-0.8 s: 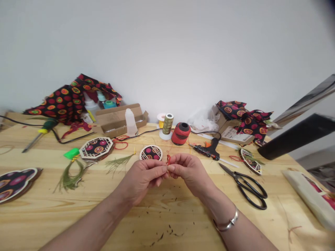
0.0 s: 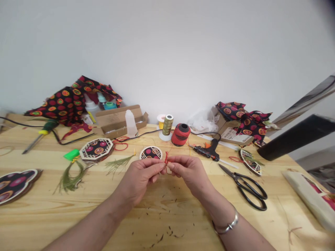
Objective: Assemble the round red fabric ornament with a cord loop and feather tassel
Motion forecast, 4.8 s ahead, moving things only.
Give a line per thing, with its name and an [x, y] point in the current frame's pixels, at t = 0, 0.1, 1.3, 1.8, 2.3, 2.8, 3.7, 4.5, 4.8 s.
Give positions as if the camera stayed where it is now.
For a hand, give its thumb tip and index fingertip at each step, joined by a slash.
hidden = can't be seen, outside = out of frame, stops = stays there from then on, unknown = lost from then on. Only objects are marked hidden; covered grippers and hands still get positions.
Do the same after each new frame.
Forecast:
red cord loop: [166, 161] [167, 161] [166, 161] [168, 163] [167, 161] [168, 162] [168, 170] [168, 165] [168, 163]
left hand: [166, 164]/[167, 168] [167, 164]/[168, 169] [166, 165]/[164, 167] [168, 167]/[167, 169] [167, 166]/[166, 167] [167, 167]/[167, 170] [169, 170]/[168, 175] [172, 169]/[173, 160] [170, 167]/[171, 164]
right hand: [167, 165]/[165, 163] [168, 164]/[167, 164] [168, 176]/[165, 177] [177, 163]/[169, 158] [169, 162]/[170, 167] [168, 166]/[170, 161] [168, 170]/[168, 172] [170, 162]/[172, 170] [167, 167]/[170, 175]

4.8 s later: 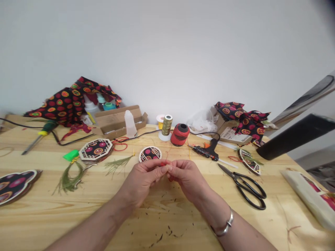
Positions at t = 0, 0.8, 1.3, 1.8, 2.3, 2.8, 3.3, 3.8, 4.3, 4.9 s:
red cord loop: [167, 163] [167, 164] [164, 164] [165, 176] [165, 191] [168, 170] [168, 168] [167, 164] [164, 174] [168, 165]
left hand: [169, 167]/[170, 164] [168, 165]/[168, 164] [168, 167]/[170, 169] [169, 169]/[170, 170] [175, 182]/[176, 189] [171, 168]/[171, 175] [169, 167]/[171, 173] [169, 167]/[169, 173] [169, 167]/[170, 170] [167, 167]/[168, 173]
right hand: [166, 167]/[169, 174] [163, 171]/[165, 176] [166, 171]/[169, 178] [170, 164]/[166, 157] [168, 176]/[171, 178] [170, 161]/[174, 167] [171, 158]/[172, 165] [163, 168]/[161, 170] [167, 163]/[168, 169] [183, 151]/[179, 156]

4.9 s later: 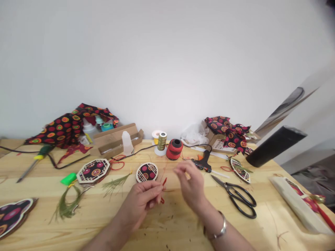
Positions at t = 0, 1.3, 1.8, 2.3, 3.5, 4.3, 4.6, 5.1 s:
red cord loop: [164, 183] [159, 179] [151, 172] [158, 177] [138, 217] [139, 222] stops
left hand: [163, 186]/[164, 192] [159, 183]/[161, 186] [153, 177]/[155, 180] [159, 181]/[162, 182] [153, 183]/[155, 182] [155, 188]/[157, 187] [155, 187]/[157, 188] [155, 186]/[155, 185]
right hand: [177, 169]/[174, 174] [234, 71]/[228, 79] [172, 200]/[168, 210] [160, 175]/[166, 172] [160, 181]/[162, 186] [160, 181]/[160, 186] [161, 182]/[156, 181] [160, 190]/[157, 193]

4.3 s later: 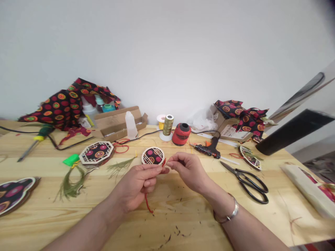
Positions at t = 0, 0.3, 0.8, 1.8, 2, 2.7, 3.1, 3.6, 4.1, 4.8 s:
red cord loop: [148, 202] [148, 202] [148, 201] [146, 202] [146, 204] [146, 204] [146, 204] [144, 212] [148, 204] [146, 200]
left hand: [163, 170]/[165, 169] [163, 169]/[165, 169] [163, 167]/[162, 167] [165, 170]/[166, 174] [166, 172]/[167, 175] [169, 173]/[170, 177] [166, 174]/[168, 176] [169, 181]/[171, 183] [166, 174]/[170, 178] [162, 167]/[165, 170]
right hand: [168, 163]/[168, 167] [168, 164]/[163, 163] [168, 171]/[166, 174] [171, 175]/[170, 181] [172, 174]/[168, 180] [172, 173]/[167, 178] [172, 173]/[168, 179] [172, 173]/[169, 178] [169, 167]/[169, 175] [168, 169]/[166, 175]

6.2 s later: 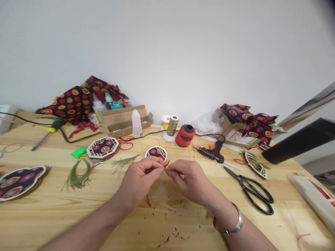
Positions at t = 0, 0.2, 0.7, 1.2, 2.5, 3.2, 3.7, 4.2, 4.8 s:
red cord loop: [148, 199] [147, 199] [147, 202] [147, 208] [149, 202] [149, 204] [172, 166] [172, 165] [167, 163]
left hand: [164, 168]/[167, 173] [163, 166]/[166, 171] [165, 169]/[167, 176] [170, 177]/[176, 180] [167, 170]/[171, 175] [168, 173]/[173, 175] [171, 175]/[172, 176] [167, 174]/[172, 174] [162, 168]/[166, 174]
right hand: [171, 172]/[168, 179] [171, 173]/[167, 178] [172, 174]/[167, 176] [172, 168]/[168, 172] [169, 171]/[170, 171] [170, 168]/[172, 174] [169, 169]/[171, 174] [169, 168]/[172, 172] [167, 169]/[166, 167]

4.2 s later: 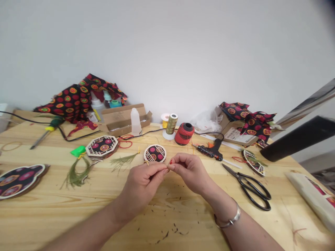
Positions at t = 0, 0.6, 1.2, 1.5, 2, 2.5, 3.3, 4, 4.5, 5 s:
red cord loop: [171, 162] [166, 160] [163, 160] [164, 159] [164, 160] [165, 161] [164, 160] [166, 160] [162, 158] [164, 164]
left hand: [166, 171]/[171, 172] [161, 165]/[164, 171] [160, 162]/[162, 169] [161, 163]/[163, 169] [162, 162]/[164, 166] [163, 162]/[165, 163] [161, 161]/[165, 165] [164, 162]/[165, 167] [161, 159]/[164, 159] [165, 165]/[168, 168]
right hand: [168, 166]/[170, 170] [165, 166]/[165, 164] [170, 166]/[166, 171] [169, 168]/[167, 174] [169, 171]/[167, 177] [169, 172]/[166, 177] [171, 165]/[167, 167] [169, 166]/[167, 172] [168, 168]/[167, 173] [173, 166]/[166, 169]

